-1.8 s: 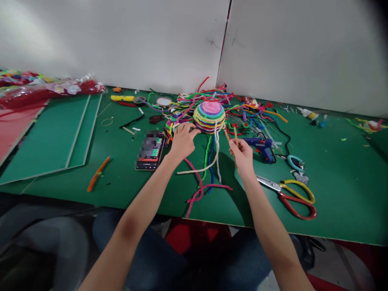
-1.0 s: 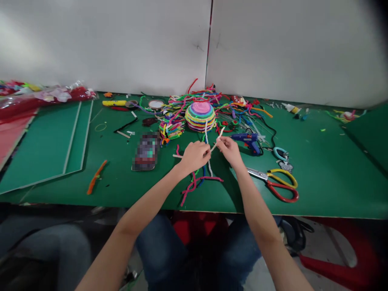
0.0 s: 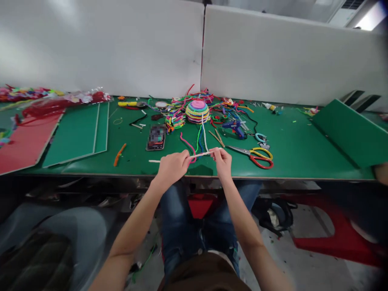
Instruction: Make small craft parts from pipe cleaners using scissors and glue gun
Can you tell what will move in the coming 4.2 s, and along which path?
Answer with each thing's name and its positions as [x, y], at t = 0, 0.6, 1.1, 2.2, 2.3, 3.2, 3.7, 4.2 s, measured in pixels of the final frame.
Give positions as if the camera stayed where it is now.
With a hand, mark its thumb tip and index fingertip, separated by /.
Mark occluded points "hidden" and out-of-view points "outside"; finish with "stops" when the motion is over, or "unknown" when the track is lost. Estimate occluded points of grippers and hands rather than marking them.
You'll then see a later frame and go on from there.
long white pipe cleaner: [187, 158] [201, 162] [202, 155] [209, 154] [211, 155] [203, 158] stops
red and yellow scissors: [252, 154] [252, 153] hidden [237, 166] [238, 166] [242, 163] stops
left hand: [191, 158]/[188, 161] [202, 162]/[202, 167] [203, 154]/[205, 157] [210, 153]/[213, 156] [212, 153]/[214, 156] [209, 146]/[211, 149] [211, 148]/[213, 150] [212, 148]/[214, 151]
right hand: [216, 147]/[210, 154] [254, 158]/[252, 150] unknown

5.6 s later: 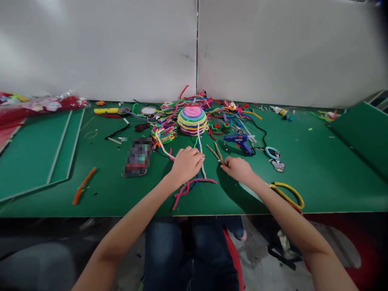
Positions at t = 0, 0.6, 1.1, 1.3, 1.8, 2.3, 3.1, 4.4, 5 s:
tan V-shaped pipe cleaner: [217, 154] [207, 146] [194, 147] [192, 146] [196, 149] [193, 148] [193, 150] [195, 154] [195, 153]
tiny white pipe cleaner snippet: hidden [221, 159] [221, 159] [221, 159] [221, 159] [221, 159] [221, 159] [217, 152] [213, 153]
left hand: [202, 160]/[204, 158] [210, 144]/[213, 146] [192, 150]/[193, 157] [191, 149]/[192, 156] [194, 152]/[193, 158] [194, 152]/[192, 158] [194, 152]/[192, 159] [198, 159]/[199, 164] [197, 158]/[198, 163]
right hand: [222, 164]/[226, 166] [219, 167]/[225, 169] [234, 146]/[238, 145] [237, 144]/[238, 144] [230, 151]/[235, 152] [230, 152]/[232, 152] [230, 152]/[234, 152] [217, 154]/[216, 154] [214, 153]/[224, 147]

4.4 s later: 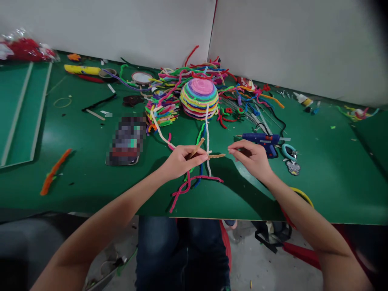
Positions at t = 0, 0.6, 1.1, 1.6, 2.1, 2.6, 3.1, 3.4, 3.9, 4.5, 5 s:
tan V-shaped pipe cleaner: [206, 154] [206, 153] [207, 153] [207, 152] [206, 152] [206, 152] [201, 152] [200, 152] [200, 152] [200, 150] [201, 146]
tiny white pipe cleaner snippet: [229, 148] [226, 151] [224, 152] [223, 151] [223, 151] [218, 152] [214, 152] [214, 152] [213, 151] [213, 148] [212, 143]
left hand: [207, 157]/[206, 162] [205, 155]/[204, 160] [206, 155]/[205, 160] [205, 153]/[205, 158] [205, 152]/[204, 158] [211, 157]/[209, 157] [208, 154]/[208, 156] [206, 153]/[207, 156] [207, 153]/[207, 156] [205, 150]/[205, 153] [197, 143]/[198, 149]
right hand: [230, 151]/[227, 151] [229, 152]/[244, 145] [226, 152]/[242, 146] [226, 152]/[241, 147] [224, 152]/[239, 147] [220, 153]/[232, 148] [217, 154]/[226, 147] [217, 153]/[226, 146] [216, 152]/[227, 147] [221, 151]/[230, 138] [271, 155]/[281, 145]

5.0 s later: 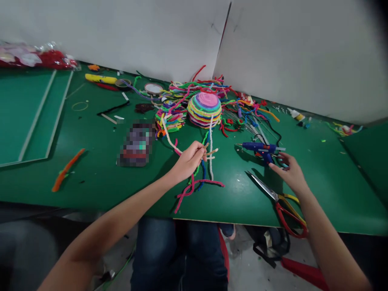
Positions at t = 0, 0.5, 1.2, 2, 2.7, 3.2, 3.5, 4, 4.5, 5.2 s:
tan V-shaped pipe cleaner: [207, 151] [208, 155] [212, 157] [213, 157] [211, 158] stops
blue glue gun: [262, 150] [269, 143] [251, 150] [250, 151] [257, 148] stops
tiny white pipe cleaner snippet: [216, 150] [219, 157] [220, 160] [220, 161] [220, 159] [221, 158] [217, 155] [218, 156] stops
left hand: [204, 149]/[204, 154] [206, 152]/[205, 155] [209, 157]/[209, 161] [209, 158]/[208, 163] [209, 156]/[208, 161] stops
right hand: [269, 163]/[278, 155] [260, 153]/[258, 149] [239, 157]/[244, 159] [239, 159]/[243, 159] [250, 152]/[254, 152] [279, 144]/[292, 137] [220, 136]/[217, 134] [218, 131]/[214, 131] [214, 135]/[212, 135] [217, 150]/[217, 149]

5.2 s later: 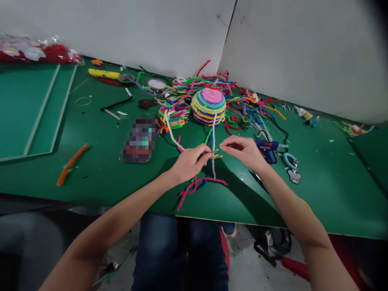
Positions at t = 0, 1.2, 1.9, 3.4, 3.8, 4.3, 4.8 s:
tan V-shaped pipe cleaner: [213, 154] [213, 156] [213, 157] [213, 156] [210, 154] [222, 139] [227, 140]
left hand: [211, 154]/[210, 158] [211, 156]/[210, 160] [210, 156]/[209, 160] [210, 155]/[209, 161] [207, 149]/[207, 152] [216, 119]/[213, 124] [228, 136]/[224, 133]
right hand: [222, 148]/[221, 147] [223, 152]/[228, 143] [221, 152]/[229, 145] [221, 152]/[226, 147] [234, 141]/[238, 133] [224, 155]/[226, 151] [225, 153]/[222, 153]

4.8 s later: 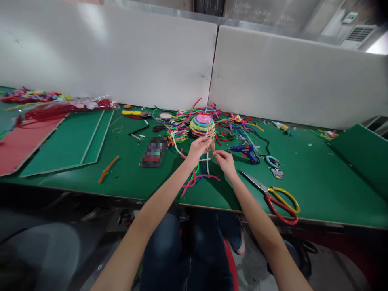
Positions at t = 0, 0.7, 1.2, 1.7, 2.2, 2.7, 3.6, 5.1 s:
tan V-shaped pipe cleaner: [213, 144] [212, 149] [214, 148] [211, 147] [212, 149] [230, 159] [226, 153] [224, 134]
pink pipe cleaner: hidden hidden hidden hidden hidden hidden [175, 96] [182, 121]
green pipe cleaner: hidden hidden hidden hidden hidden hidden [177, 75] [103, 143]
left hand: [212, 139]/[210, 139] [211, 145]/[209, 146] [213, 143]/[211, 144] [209, 137]/[210, 137] [204, 135]/[207, 134] [203, 148]/[204, 146] [175, 107]/[174, 110] [183, 136]/[182, 139]
right hand: [213, 153]/[212, 155] [211, 154]/[210, 156] [214, 153]/[215, 157] [212, 157]/[211, 158] [216, 161]/[216, 163] [234, 166]/[232, 170] [233, 171]/[230, 171] [224, 135]/[225, 139]

